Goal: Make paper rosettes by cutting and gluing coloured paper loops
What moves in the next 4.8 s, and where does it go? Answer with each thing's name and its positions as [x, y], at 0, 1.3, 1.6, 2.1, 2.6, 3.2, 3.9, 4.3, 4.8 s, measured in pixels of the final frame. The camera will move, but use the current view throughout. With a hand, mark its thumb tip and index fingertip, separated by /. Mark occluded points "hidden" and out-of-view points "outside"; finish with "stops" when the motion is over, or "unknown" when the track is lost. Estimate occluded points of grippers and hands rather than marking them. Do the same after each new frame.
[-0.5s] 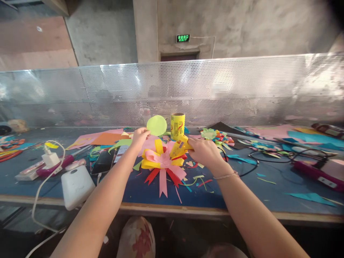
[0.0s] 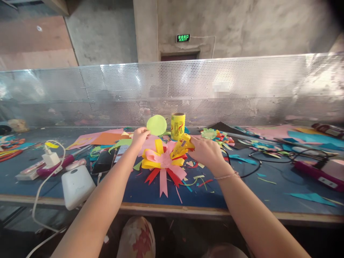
yellow hot glue gun: [184, 144] [182, 144] [181, 147] [171, 147] [172, 148] [175, 148] [180, 145] [182, 145] [184, 147]
right hand: [192, 149]/[193, 145] [192, 148]/[192, 146] [188, 151]/[189, 149] [177, 153]/[179, 149] [180, 154]/[179, 150] [183, 154]/[182, 151] [187, 149]/[189, 145] [192, 149]/[192, 147] [192, 151]/[192, 148]

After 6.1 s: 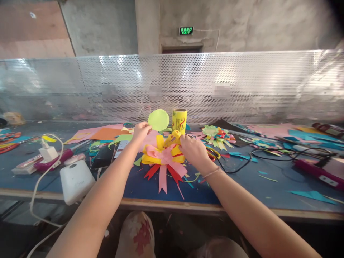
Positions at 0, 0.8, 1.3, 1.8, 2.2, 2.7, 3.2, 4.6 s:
light green paper circle: [159, 120] [158, 120] [160, 122] [164, 123] [171, 128] [182, 146] [177, 148] [170, 150]
yellow hot glue gun: [175, 138] [178, 139] [185, 136] [199, 136] [211, 137] [227, 137] stops
left hand: [152, 126]/[151, 126] [152, 127]/[151, 126] [154, 129]/[153, 129] [157, 127]/[156, 128] [159, 127]/[159, 126] [172, 131]/[174, 134] [170, 131]/[173, 133] [150, 138]/[156, 139]
right hand: [184, 144]/[183, 142] [190, 144]/[188, 142] [187, 143]/[191, 139] unknown

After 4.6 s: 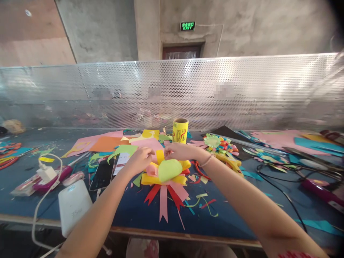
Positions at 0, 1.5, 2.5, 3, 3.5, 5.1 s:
left hand: [150, 156]/[156, 156] [159, 165]/[158, 168] [159, 172]/[158, 173] [163, 177]/[164, 175] [162, 174]/[160, 178] unknown
right hand: [167, 157]/[167, 159] [166, 157]/[165, 159] [169, 166]/[165, 163] [171, 181]/[166, 174] [170, 176]/[165, 172] [179, 159]/[180, 160]

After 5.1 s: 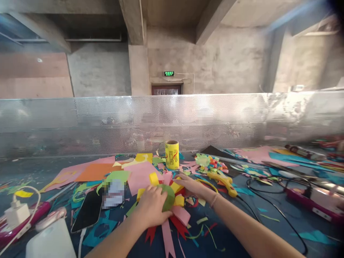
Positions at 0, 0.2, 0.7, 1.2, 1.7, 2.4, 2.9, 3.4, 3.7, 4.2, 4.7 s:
pink, red and yellow paper rosette: [164, 203] [165, 200] [170, 177] [167, 185] [164, 182] [162, 180] [163, 182] [166, 184] stops
right hand: [174, 180]/[175, 182] [174, 182]/[175, 180] [174, 160]/[171, 158] [178, 161]/[177, 154] [171, 176]/[170, 173] [183, 167]/[181, 165] [178, 171]/[174, 171] [179, 174]/[175, 169] [178, 171]/[177, 167] [182, 176]/[176, 166] [180, 176]/[176, 169]

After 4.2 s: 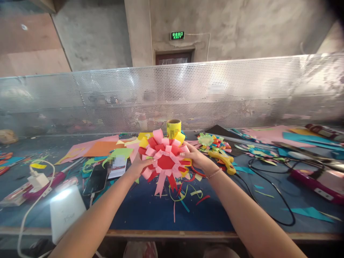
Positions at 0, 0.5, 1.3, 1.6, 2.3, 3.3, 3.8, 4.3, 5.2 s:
pink, red and yellow paper rosette: [164, 162] [165, 161] [160, 156] [161, 158] [159, 153] [154, 154] [158, 156] [160, 162] [160, 162]
left hand: [156, 160]/[151, 147] [156, 158]/[153, 149] [151, 154]/[151, 152] unknown
right hand: [179, 155]/[175, 146] [178, 155]/[175, 148] [182, 148]/[175, 149] [181, 155]/[173, 151] [180, 152]/[175, 146] [173, 152]/[169, 151] [173, 157]/[174, 152] [173, 163]/[175, 158] [166, 169]/[160, 159]

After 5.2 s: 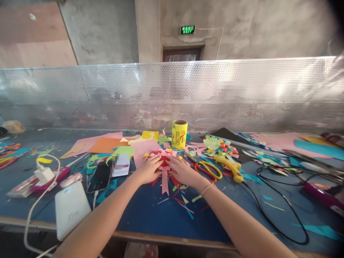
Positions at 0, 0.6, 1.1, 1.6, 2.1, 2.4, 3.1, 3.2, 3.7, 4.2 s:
pink, red and yellow paper rosette: [164, 164] [164, 162] [164, 162] [163, 162] [164, 158] [165, 157] [171, 159] [171, 159] [165, 150] [161, 171]
left hand: [161, 172]/[165, 162] [161, 164]/[159, 166] [156, 161]/[156, 160] [153, 164]/[150, 154] [151, 153]/[145, 143] unknown
right hand: [170, 171]/[164, 160] [175, 161]/[170, 155] [174, 163]/[172, 155] [176, 159]/[181, 149] [180, 156]/[183, 147] [186, 154]/[189, 142] [189, 151]/[188, 140] [189, 151]/[188, 141] [186, 153]/[188, 143] [160, 202]/[150, 198]

